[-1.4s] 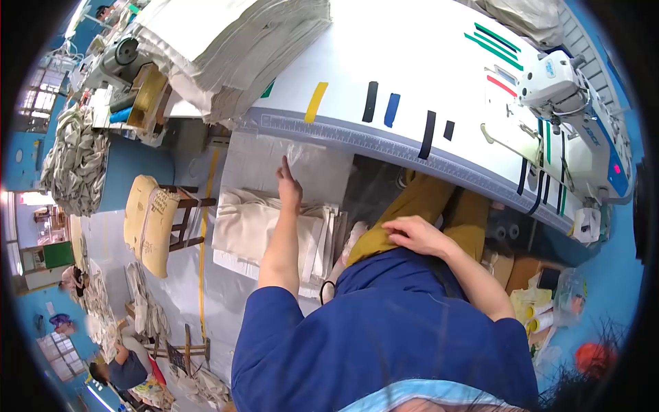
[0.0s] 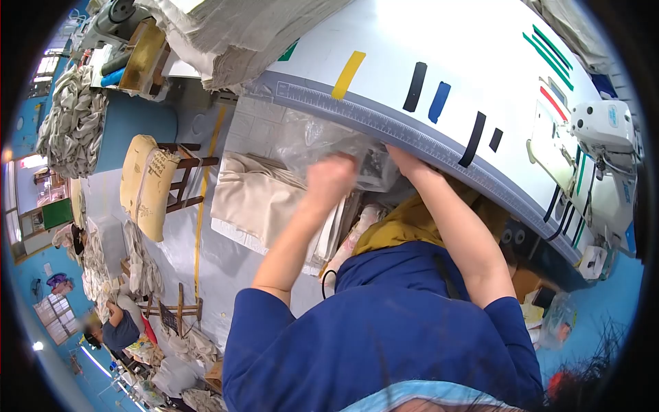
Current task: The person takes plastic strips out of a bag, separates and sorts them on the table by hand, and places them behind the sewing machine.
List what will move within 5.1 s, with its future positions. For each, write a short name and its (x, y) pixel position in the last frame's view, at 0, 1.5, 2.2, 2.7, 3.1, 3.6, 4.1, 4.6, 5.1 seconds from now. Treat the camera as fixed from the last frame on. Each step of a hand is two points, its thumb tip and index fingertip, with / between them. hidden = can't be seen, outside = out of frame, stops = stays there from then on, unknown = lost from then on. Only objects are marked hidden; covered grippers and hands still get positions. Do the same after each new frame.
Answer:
clear plastic bag: (327, 149) (336, 162) (319, 150) (325, 168) (338, 172) (339, 165) (370, 169) stops
large bundle of white plastic strips: hidden hidden hidden (343, 161) (312, 166) (269, 169) (242, 160) (357, 125) (455, 93)
left hand: (346, 172)/(343, 164) (314, 137)/(313, 131) (306, 109)/(303, 99) (322, 152)/(331, 140) (304, 173)/(308, 153) (279, 172)/(278, 155) (255, 156)/(257, 139) (370, 131)/(359, 104) (474, 80)/(461, 70)
right hand: (385, 127)/(386, 116) (423, 157)/(410, 140) (360, 138)/(365, 126) (404, 125)/(397, 113) (391, 130)/(390, 119) (331, 174)/(325, 133) (290, 186)/(289, 132) (394, 108)/(398, 66) (508, 65)/(487, 59)

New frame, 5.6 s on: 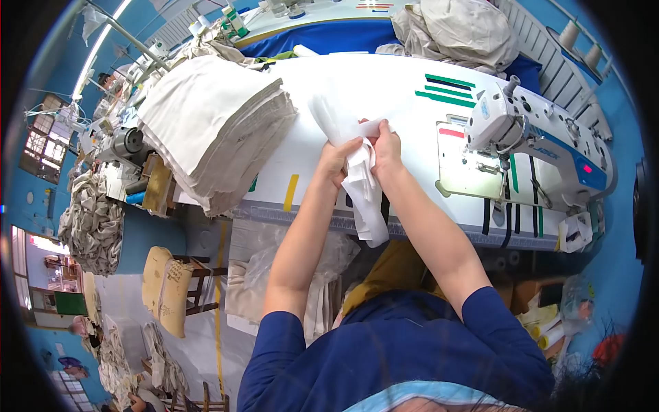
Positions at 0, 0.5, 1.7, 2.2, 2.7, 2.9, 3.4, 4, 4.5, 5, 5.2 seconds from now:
large bundle of white plastic strips: (353, 160) (339, 140) (331, 114) (334, 117) (336, 116) (342, 118) (359, 130) (360, 131) (349, 136) (329, 172) (329, 173)
small bunch of white plastic strips: hidden (410, 89) (417, 176) (422, 165) (420, 158) (422, 151) (362, 92) (387, 108) (414, 146) (404, 153) (404, 153)
left hand: (360, 138)/(360, 128) (348, 116)/(344, 110) (334, 104)/(330, 96) (340, 107)/(337, 98) (344, 108)/(345, 98) (350, 110)/(351, 100) (364, 115)/(362, 106) (364, 115)/(365, 108) (350, 115)/(352, 115) (330, 162)/(343, 157) (326, 162)/(339, 157)
right hand: (385, 121)/(368, 121) (406, 90)/(399, 90) (416, 171)/(409, 176) (417, 165)/(407, 167) (416, 157)/(407, 160) (419, 148)/(411, 149) (365, 101)/(370, 104) (384, 100)/(382, 102) (417, 148)/(440, 120) (351, 149)/(353, 149) (346, 146)/(345, 151)

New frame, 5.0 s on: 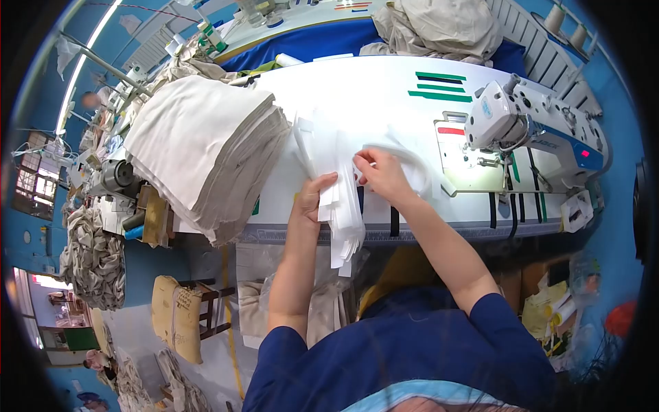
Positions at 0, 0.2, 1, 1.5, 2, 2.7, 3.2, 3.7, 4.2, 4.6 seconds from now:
large bundle of white plastic strips: (336, 187) (335, 188) (325, 190) (319, 189) (328, 196) (329, 194) (330, 194) (327, 194) (335, 190) (337, 185)
small bunch of white plastic strips: hidden hidden (361, 162) (362, 164) (359, 172) (358, 146) (354, 155) (366, 154) (357, 150) (360, 145)
left hand: (335, 177)/(347, 170) (332, 178)/(342, 170) (330, 176)/(323, 167) (322, 179)/(317, 169) (329, 184)/(328, 172) (338, 190)/(337, 178) (329, 181)/(334, 174) (336, 184)/(331, 172) (346, 183)/(338, 168) (353, 180)/(343, 163)
right hand: (356, 162)/(357, 161) (349, 159)/(349, 163) (348, 155)/(348, 151) (346, 159)/(352, 153) (342, 159)/(342, 161) (334, 145)/(339, 150) (348, 141)/(340, 148) (343, 148)/(343, 155) (332, 160)/(342, 155) (337, 154)/(343, 149)

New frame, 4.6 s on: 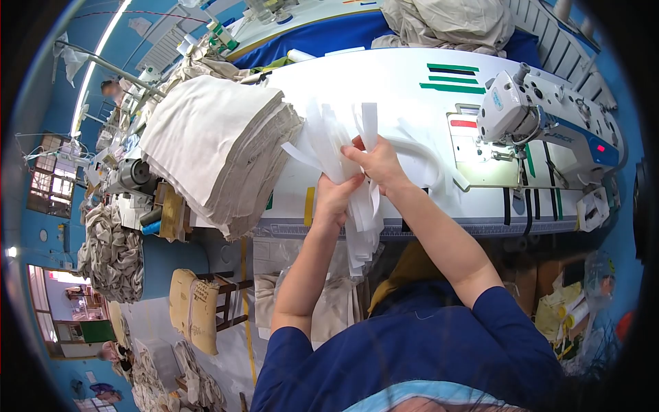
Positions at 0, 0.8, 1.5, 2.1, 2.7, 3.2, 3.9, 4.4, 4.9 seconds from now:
large bundle of white plastic strips: (347, 180) (341, 186) (347, 186) (346, 185) (335, 185) (335, 188) (337, 190) stops
small bunch of white plastic strips: (370, 139) (384, 147) (371, 147) (381, 148) (393, 145) (391, 148) (387, 159) (400, 153) (400, 153)
left hand: (362, 175)/(353, 157) (348, 171)/(345, 162) (358, 174)/(351, 160) (359, 174)/(361, 163) (344, 173)/(342, 167) (345, 175)/(343, 172) unknown
right hand: (346, 149)/(353, 144) (375, 132)/(370, 135) (349, 158)/(350, 155) (364, 145)/(361, 151) (375, 136)/(377, 138) (381, 145)/(386, 129) (377, 147)/(398, 113) (341, 173)/(353, 164) (351, 163)/(346, 165)

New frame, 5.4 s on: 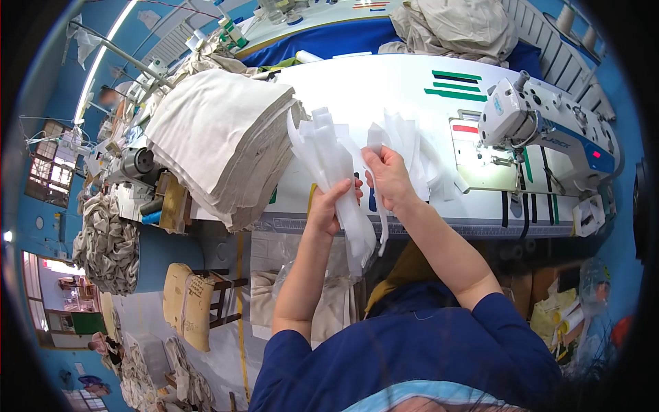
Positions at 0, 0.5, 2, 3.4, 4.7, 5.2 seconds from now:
large bundle of white plastic strips: (339, 187) (340, 192) (333, 196) (340, 201) (329, 199) (337, 197)
small bunch of white plastic strips: (378, 175) (389, 164) (380, 169) (385, 169) (388, 167) hidden
left hand: (348, 182)/(352, 176) (351, 195)/(353, 188) (346, 198)/(346, 181) (356, 210)/(353, 194) (339, 195)/(341, 190) (350, 197)/(352, 195)
right hand: (364, 148)/(362, 154) (375, 132)/(382, 137) (355, 169)/(357, 169) (358, 147)/(361, 146) (396, 123)/(422, 96) (364, 148)/(364, 146)

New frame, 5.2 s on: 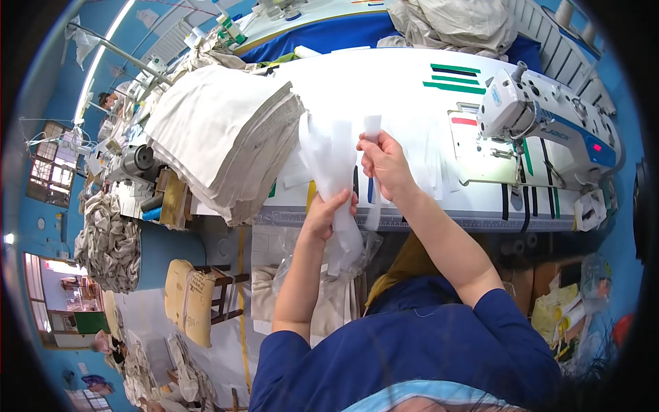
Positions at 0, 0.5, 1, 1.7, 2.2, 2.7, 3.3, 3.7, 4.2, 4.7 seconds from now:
large bundle of white plastic strips: (336, 190) (325, 190) (330, 190) (330, 191) (321, 192) (317, 192) (310, 186) (309, 192) (318, 194) (316, 199)
small bunch of white plastic strips: (373, 165) (372, 155) (372, 172) (369, 186) (389, 159) (371, 172) (346, 190) (357, 186) (361, 157) (396, 169)
left hand: (348, 190)/(350, 188) (336, 185)/(340, 182) (344, 189)/(347, 184) (348, 193)/(348, 182) (334, 190)/(335, 181) (334, 189)/(332, 177) (320, 174)/(323, 170) (322, 181)/(319, 178) (341, 205)/(339, 201) (333, 205)/(329, 202)
right hand: (361, 140)/(362, 138) (383, 128)/(378, 129) (361, 142)/(362, 145) (345, 164)/(350, 166) (388, 126)/(384, 127) (358, 151)/(358, 153) (337, 184)/(331, 168) (353, 169)/(351, 168) (331, 153)/(334, 147) (380, 123)/(373, 123)

